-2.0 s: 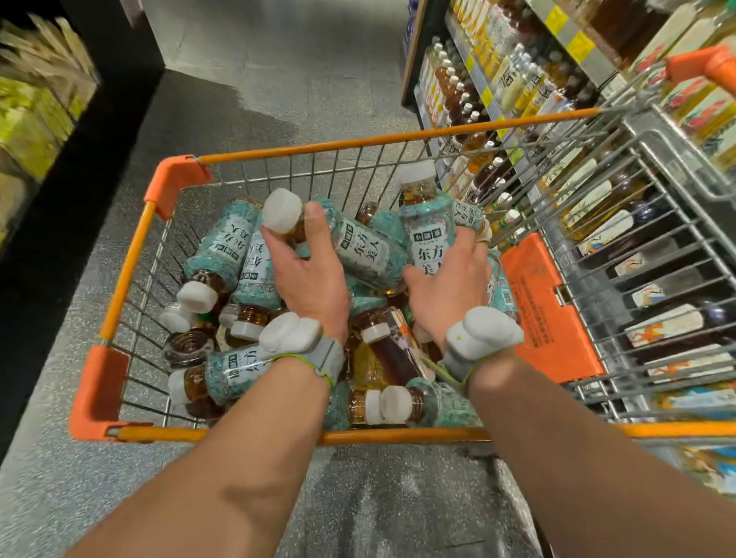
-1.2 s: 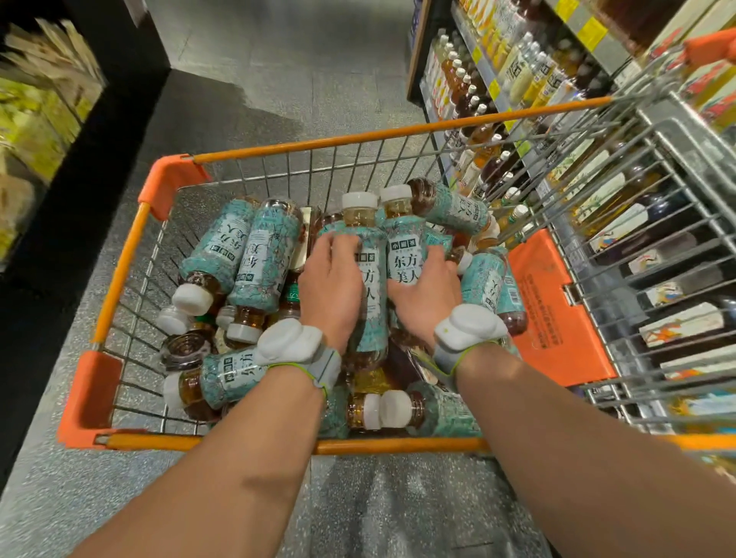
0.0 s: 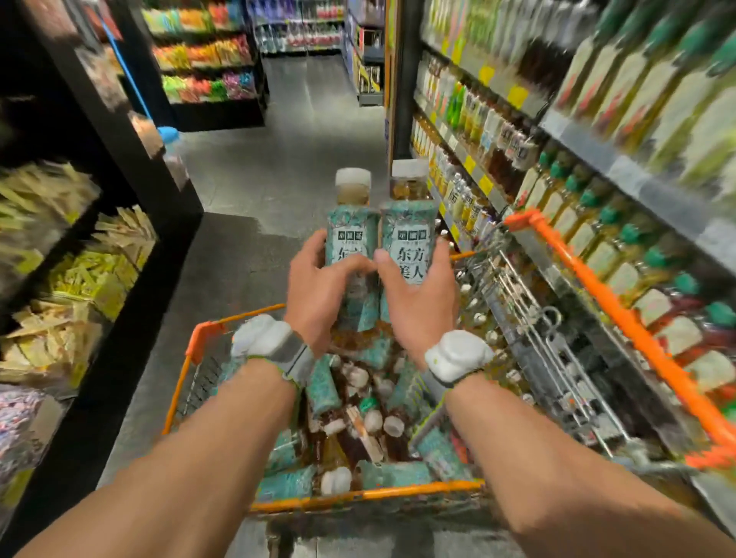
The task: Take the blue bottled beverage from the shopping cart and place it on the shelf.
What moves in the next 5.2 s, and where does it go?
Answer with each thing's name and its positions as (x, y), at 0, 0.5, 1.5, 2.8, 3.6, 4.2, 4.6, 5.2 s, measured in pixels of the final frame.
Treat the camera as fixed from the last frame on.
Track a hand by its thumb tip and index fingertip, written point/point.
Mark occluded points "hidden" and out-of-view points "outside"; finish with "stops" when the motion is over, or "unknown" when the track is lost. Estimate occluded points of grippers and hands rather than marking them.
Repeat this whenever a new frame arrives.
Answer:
teal-labeled tea bottle: (353, 260) outside hidden hidden hidden hidden hidden hidden
teal-labeled tea bottle: (408, 251) outside hidden hidden hidden hidden hidden hidden
left hand: (368, 271)/(361, 255) outside unknown
right hand: (378, 254)/(420, 237) outside unknown

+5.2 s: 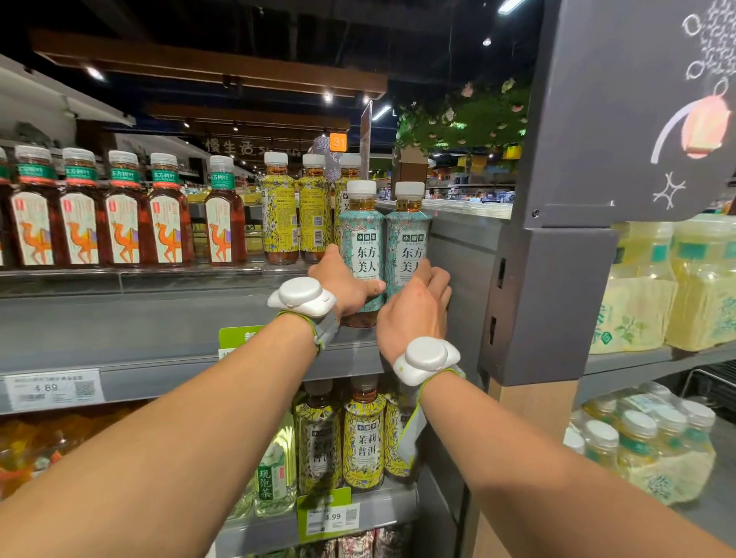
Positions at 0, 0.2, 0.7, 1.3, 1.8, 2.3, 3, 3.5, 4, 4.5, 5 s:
left hand: (389, 282)/(344, 259) (389, 280)/(345, 266) (323, 263)/(295, 255) outside unknown
right hand: (396, 299)/(424, 262) (399, 291)/(423, 260) (339, 276)/(345, 261) outside unknown

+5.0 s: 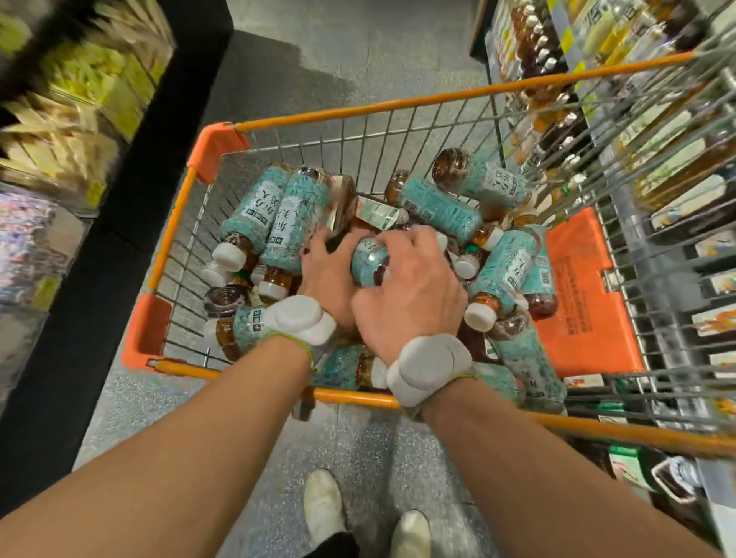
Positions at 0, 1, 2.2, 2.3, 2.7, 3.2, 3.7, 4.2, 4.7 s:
teal-labeled tea bottle: (374, 262) (398, 263) (388, 265) (389, 263) (394, 263) (393, 267) (399, 264) (394, 264) (507, 101)
teal-labeled tea bottle: (293, 229) (293, 229) (325, 224) (321, 230) (333, 246) (346, 240) (340, 261) (354, 276) (392, 166)
left hand: (374, 284)/(366, 235) (348, 295)/(356, 265) (322, 241)/(262, 230) (320, 235)/(256, 219) (312, 231)/(262, 198) (357, 259)/(303, 216) (342, 245)/(327, 238) (343, 257)/(336, 258) (422, 67)/(398, 81)
right hand: (378, 287)/(376, 243) (368, 272)/(417, 260) (361, 273)/(412, 259) (361, 273)/(412, 259) (365, 271)/(415, 262) (369, 274)/(419, 258) (368, 257)/(428, 247) (369, 267)/(428, 242) (486, 83)/(574, 58)

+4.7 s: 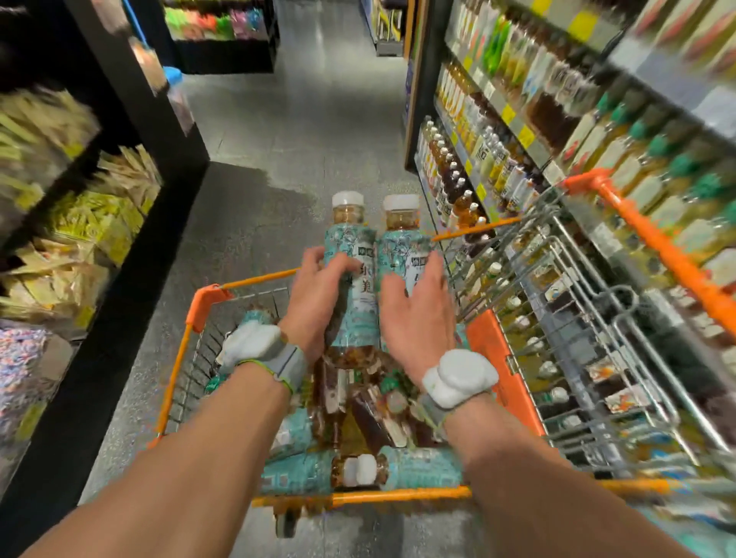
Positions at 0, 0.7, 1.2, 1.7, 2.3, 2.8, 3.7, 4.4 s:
teal-labeled tea bottle: (404, 267) outside hidden hidden hidden hidden hidden hidden
teal-labeled tea bottle: (351, 280) outside hidden hidden hidden hidden hidden hidden
left hand: (356, 257)/(345, 257) outside unknown
right hand: (388, 268)/(435, 242) outside unknown

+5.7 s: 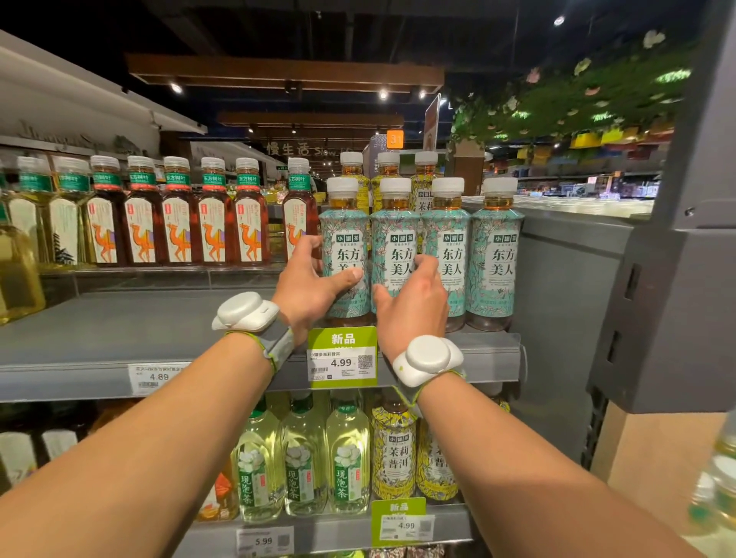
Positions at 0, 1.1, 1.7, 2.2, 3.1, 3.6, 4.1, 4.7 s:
teal-labeled tea bottle: (394, 251) (409, 255) (409, 255) hidden hidden hidden hidden hidden
teal-labeled tea bottle: (344, 252) (359, 247) (359, 247) hidden hidden hidden hidden hidden
left hand: (362, 268)/(331, 238) (323, 267)/(295, 261) outside unknown
right hand: (379, 282)/(414, 261) (331, 257)/(351, 260) (35, 495)/(68, 483) unknown

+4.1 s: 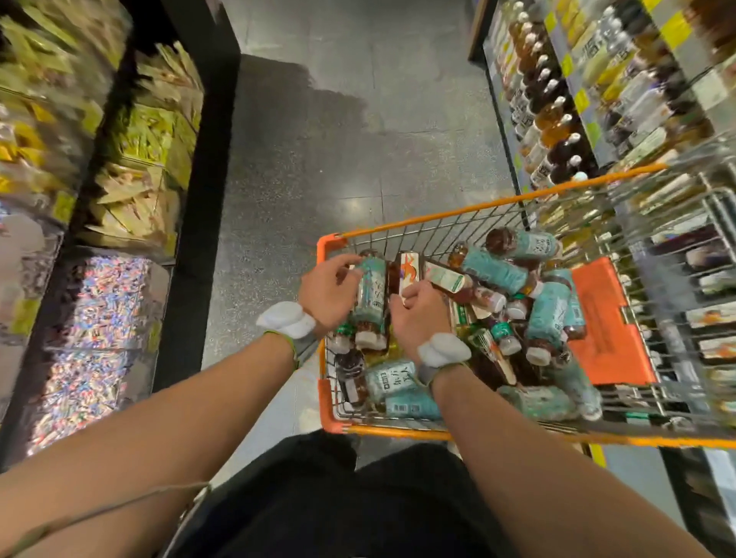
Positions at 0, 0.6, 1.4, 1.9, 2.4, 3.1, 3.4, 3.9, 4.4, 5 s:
teal-labeled tea bottle: (370, 296) (366, 292) (413, 264) (446, 239) (461, 215) (410, 278) (383, 285) (377, 287) (384, 291) (427, 258)
teal-labeled tea bottle: (391, 379) (391, 379) (391, 379) (391, 379) (391, 379) (391, 379) (391, 379) (387, 382) (408, 353) (476, 291)
left hand: (357, 266)/(363, 258) (349, 269)/(358, 260) (413, 281)/(426, 245) (468, 222)/(455, 220) (433, 248)/(464, 220) (408, 309)/(419, 274) (376, 316)/(390, 278) (370, 318)/(379, 277) (379, 320)/(379, 266) (423, 293)/(420, 247)
right hand: (391, 295)/(401, 298) (354, 324)/(380, 306) (422, 209)/(436, 233) (501, 191)/(465, 223) (492, 209)/(473, 209) (427, 311)/(423, 320) (399, 383)/(396, 364) (393, 394)/(392, 368) (395, 361)/(408, 335) (466, 267)/(501, 268)

